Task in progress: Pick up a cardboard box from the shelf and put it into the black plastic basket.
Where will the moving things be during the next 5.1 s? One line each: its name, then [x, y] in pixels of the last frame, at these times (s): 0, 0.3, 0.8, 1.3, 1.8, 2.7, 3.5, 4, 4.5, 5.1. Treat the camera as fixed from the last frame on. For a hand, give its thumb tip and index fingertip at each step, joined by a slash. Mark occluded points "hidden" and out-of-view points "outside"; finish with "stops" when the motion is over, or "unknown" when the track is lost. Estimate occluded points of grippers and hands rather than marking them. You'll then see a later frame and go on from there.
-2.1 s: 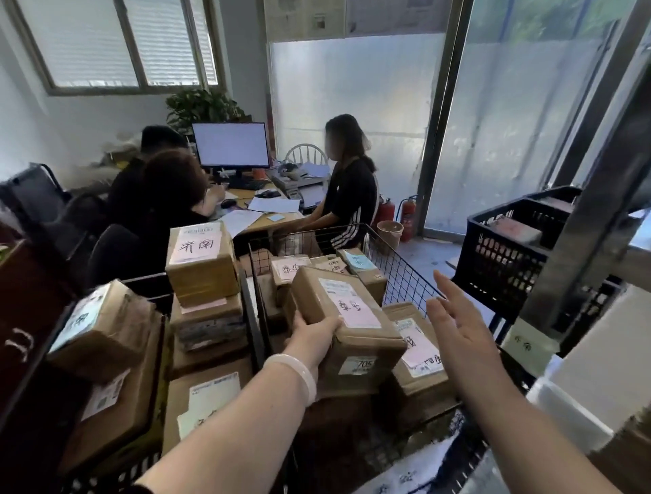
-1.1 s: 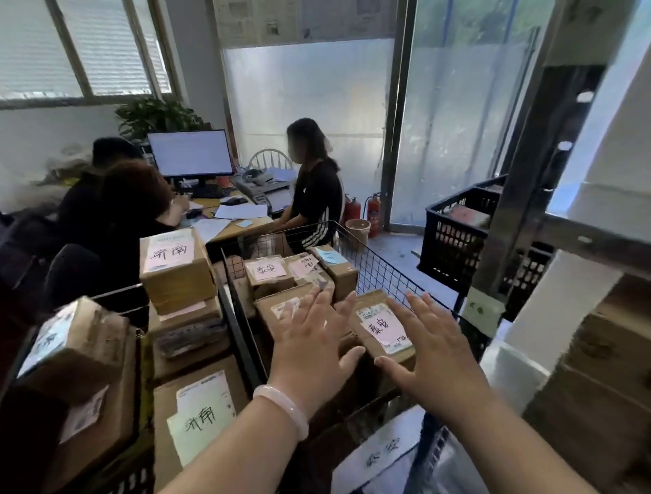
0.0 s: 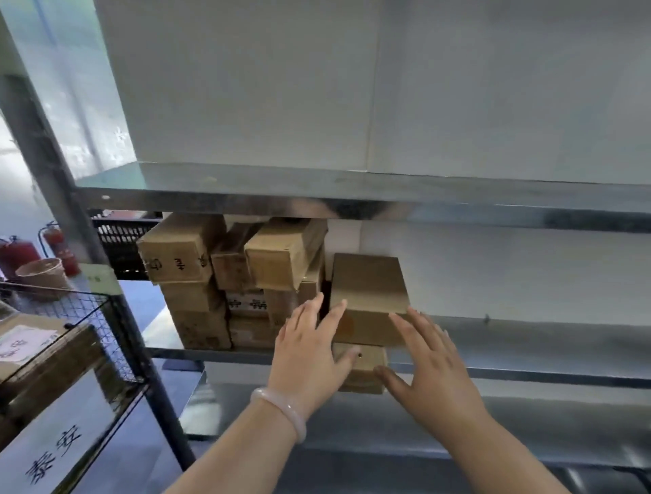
wide cardboard box with pink 济南 note: [368, 297] [368, 297] [368, 294] [400, 309] [344, 381] outside outside hidden hidden hidden
left hand: [357, 344]/[344, 295] [380, 310]/[363, 278] [367, 300]/[347, 284] [398, 340]/[369, 306] [393, 476]/[309, 397] outside outside unknown
right hand: [374, 365]/[393, 307] [406, 328]/[416, 286] [396, 302]/[395, 286] [462, 322]/[453, 301] [387, 484]/[400, 377] outside outside outside outside outside

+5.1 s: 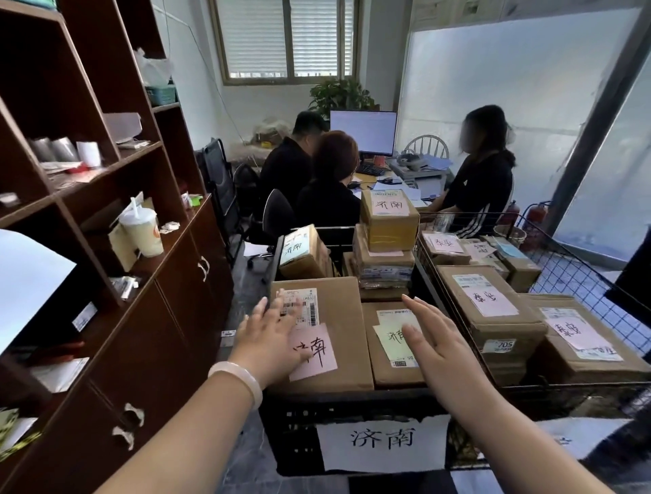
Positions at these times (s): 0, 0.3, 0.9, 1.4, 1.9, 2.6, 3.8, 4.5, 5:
long cardboard box with blue note: hidden hidden hidden hidden hidden hidden outside [404, 308] [412, 325]
left hand: [310, 345]/[297, 292] [313, 364]/[299, 303] [524, 398]/[529, 319] unknown
right hand: [404, 324]/[402, 293] [386, 333]/[390, 298] [531, 428]/[604, 374] unknown

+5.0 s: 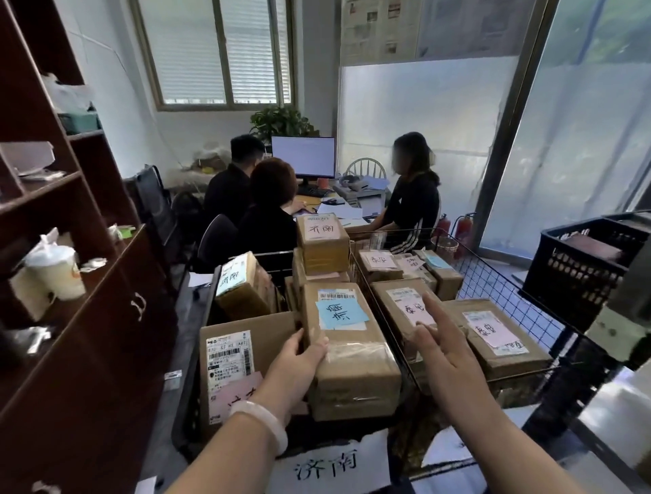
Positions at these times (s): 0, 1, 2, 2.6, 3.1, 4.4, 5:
long cardboard box with pink 济南 note: outside outside outside outside outside [293, 339] [349, 306]
left hand: [324, 333]/[306, 325] [461, 420]/[451, 343] unknown
right hand: [419, 327]/[424, 289] [475, 459]/[523, 389] unknown

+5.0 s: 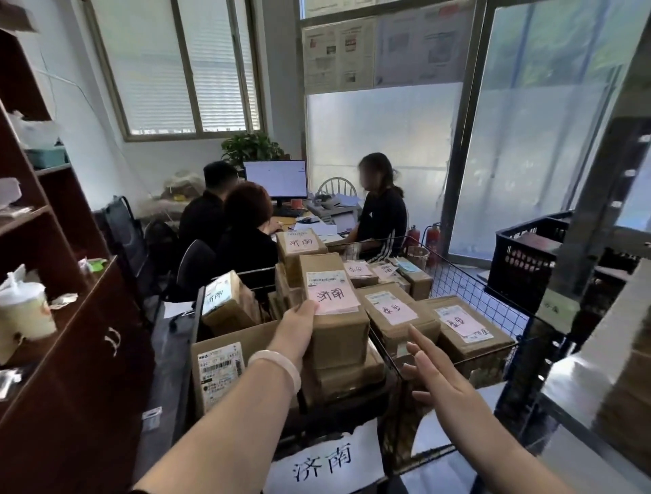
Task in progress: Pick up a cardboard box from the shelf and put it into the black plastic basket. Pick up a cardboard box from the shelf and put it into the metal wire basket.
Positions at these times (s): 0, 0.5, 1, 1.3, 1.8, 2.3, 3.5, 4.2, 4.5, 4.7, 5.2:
POP MART cardboard box: outside outside outside outside outside outside outside [525, 328] [473, 276] [468, 280] [466, 287]
left hand: [316, 302]/[328, 312] [374, 286]/[346, 249] outside outside outside outside outside [554, 337]/[545, 307] [504, 286]/[460, 249] [493, 281]/[445, 253] [491, 287]/[464, 273]
right hand: [421, 349]/[411, 321] [487, 377]/[501, 329] outside outside outside outside outside [584, 334]/[580, 304] [513, 268]/[515, 260] [497, 271]/[495, 262] [494, 282]/[492, 265]

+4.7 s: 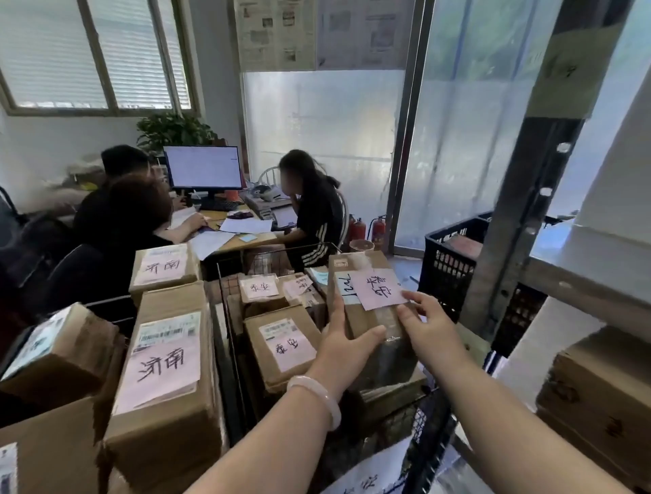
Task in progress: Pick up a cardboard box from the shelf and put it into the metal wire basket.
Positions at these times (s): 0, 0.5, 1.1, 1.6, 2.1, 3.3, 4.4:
left hand: [386, 326]/[339, 283] [395, 321]/[370, 299] [403, 320]/[377, 293] outside/[631, 370] outside outside outside
right hand: [398, 305]/[398, 292] [399, 314]/[400, 291] [469, 376]/[486, 319] outside outside outside outside

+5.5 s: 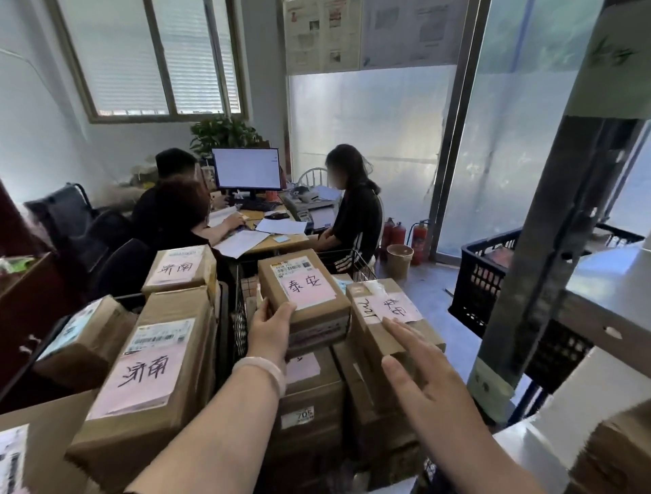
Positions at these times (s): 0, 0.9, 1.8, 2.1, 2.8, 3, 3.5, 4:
small flat cardboard box with pink 泰安 note: [303, 298] [347, 267] [343, 270] stops
left hand: [293, 302]/[281, 292] [334, 271]/[325, 269] [405, 340]/[388, 292] outside/[511, 426] outside outside outside outside
right hand: [380, 356]/[381, 313] [411, 311]/[417, 271] [412, 412]/[444, 347] outside unknown

